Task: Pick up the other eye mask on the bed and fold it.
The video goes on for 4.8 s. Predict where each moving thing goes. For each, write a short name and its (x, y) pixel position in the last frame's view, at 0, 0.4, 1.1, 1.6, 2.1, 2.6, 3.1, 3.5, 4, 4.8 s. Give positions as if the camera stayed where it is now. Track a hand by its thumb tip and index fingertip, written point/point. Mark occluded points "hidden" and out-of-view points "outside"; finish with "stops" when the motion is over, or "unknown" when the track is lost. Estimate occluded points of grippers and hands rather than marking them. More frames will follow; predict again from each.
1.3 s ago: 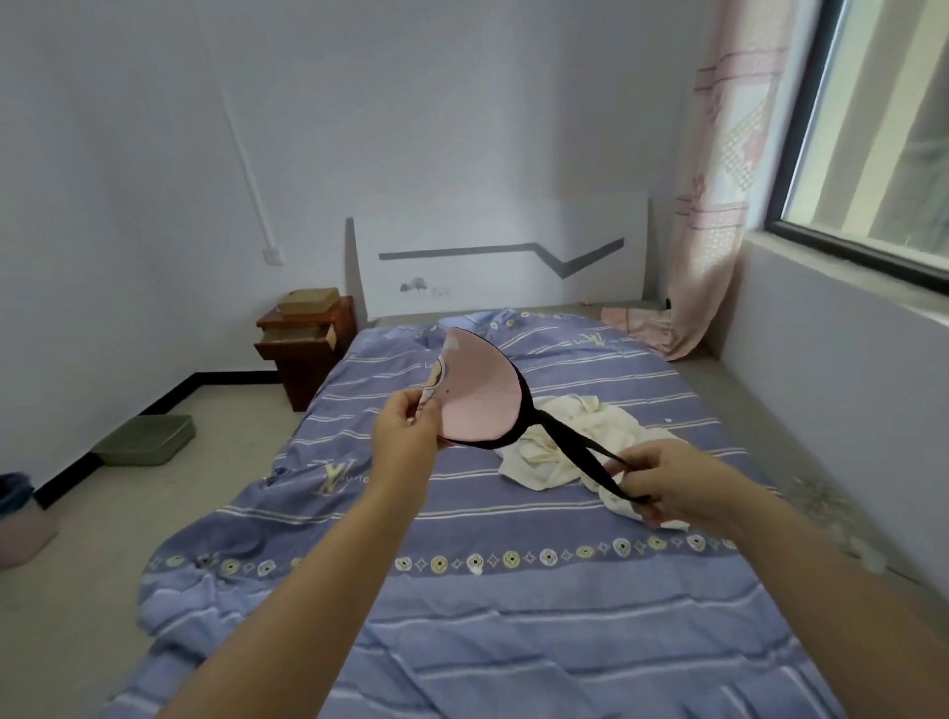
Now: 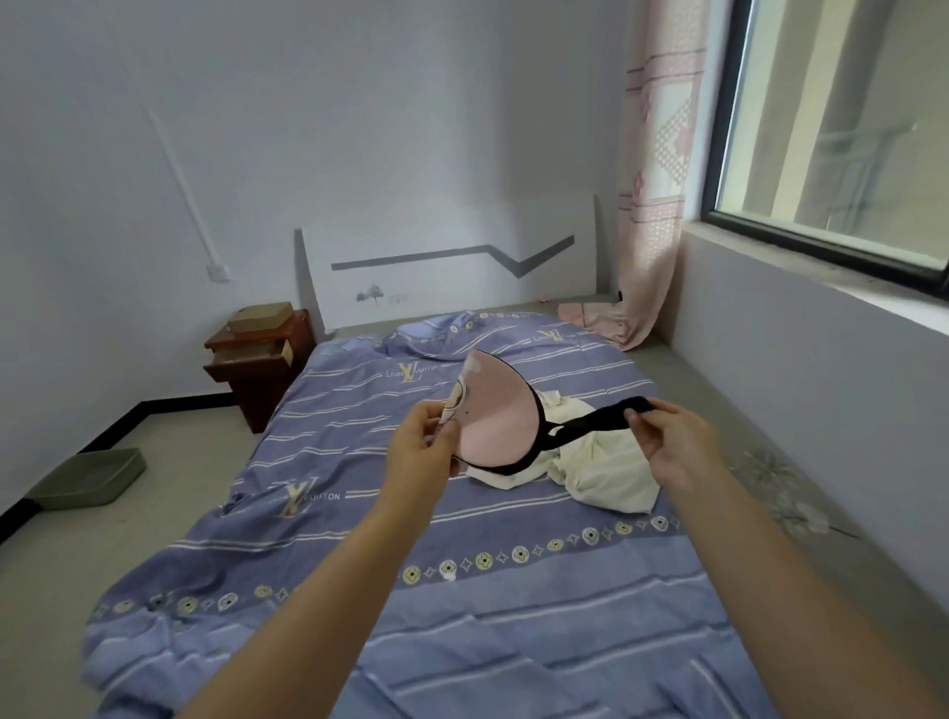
pink eye mask with black strap: (497, 415) (527, 456) (529, 523) (543, 525) (588, 547) (539, 547) (223, 702) outside outside outside
left hand: (452, 420)/(465, 415) (479, 463)/(487, 448) (501, 479)/(518, 473) (514, 461)/(546, 446) (562, 467)/(576, 473) (466, 521)/(478, 527) outside outside outside outside
right hand: (633, 414)/(640, 403) (653, 451)/(657, 449) (557, 499)/(544, 459) (559, 460)/(582, 454) (586, 472)/(611, 465) (540, 477)/(553, 485) (255, 603)/(260, 604) outside outside outside

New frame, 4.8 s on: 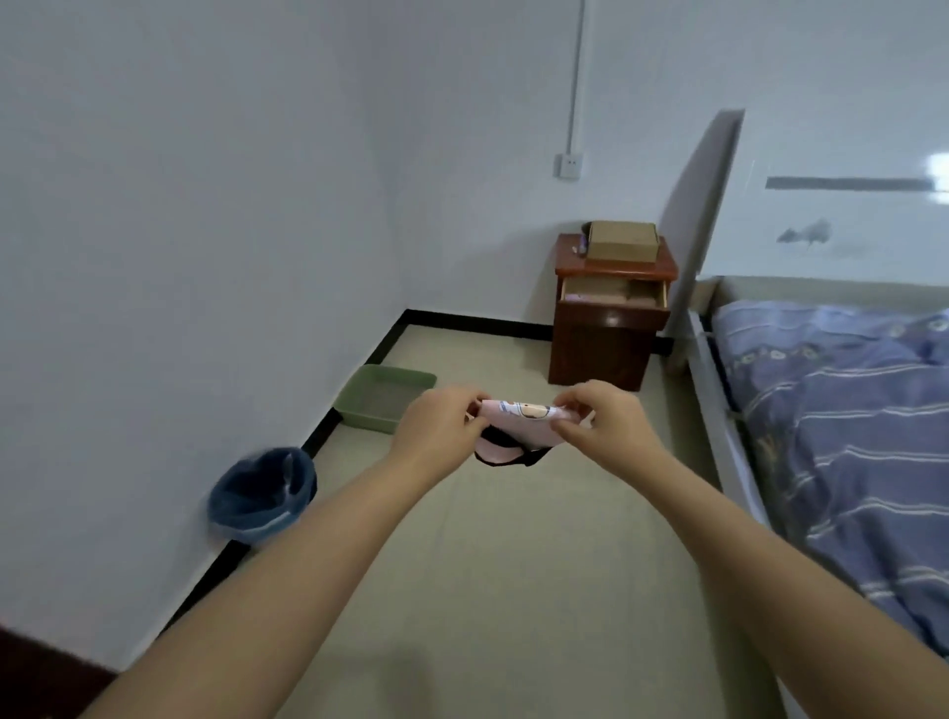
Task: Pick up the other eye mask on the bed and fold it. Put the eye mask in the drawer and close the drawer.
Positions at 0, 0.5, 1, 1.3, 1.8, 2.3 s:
pink eye mask with black strap: (519, 428) (585, 251) (605, 255) (611, 284) stops
wooden nightstand drawer: (612, 302) (612, 302) (612, 302) (612, 302) (613, 300) (613, 282)
left hand: (481, 411)/(493, 408) (563, 251)/(567, 251) (593, 259)/(593, 260) (601, 292)/(601, 293) (603, 311)/(599, 308) (584, 286)/(590, 282)
right hand: (559, 417)/(555, 409) (607, 257)/(605, 253) (620, 264)/(621, 260) (625, 292)/(622, 295) (621, 308)/(627, 309) (629, 294)/(629, 285)

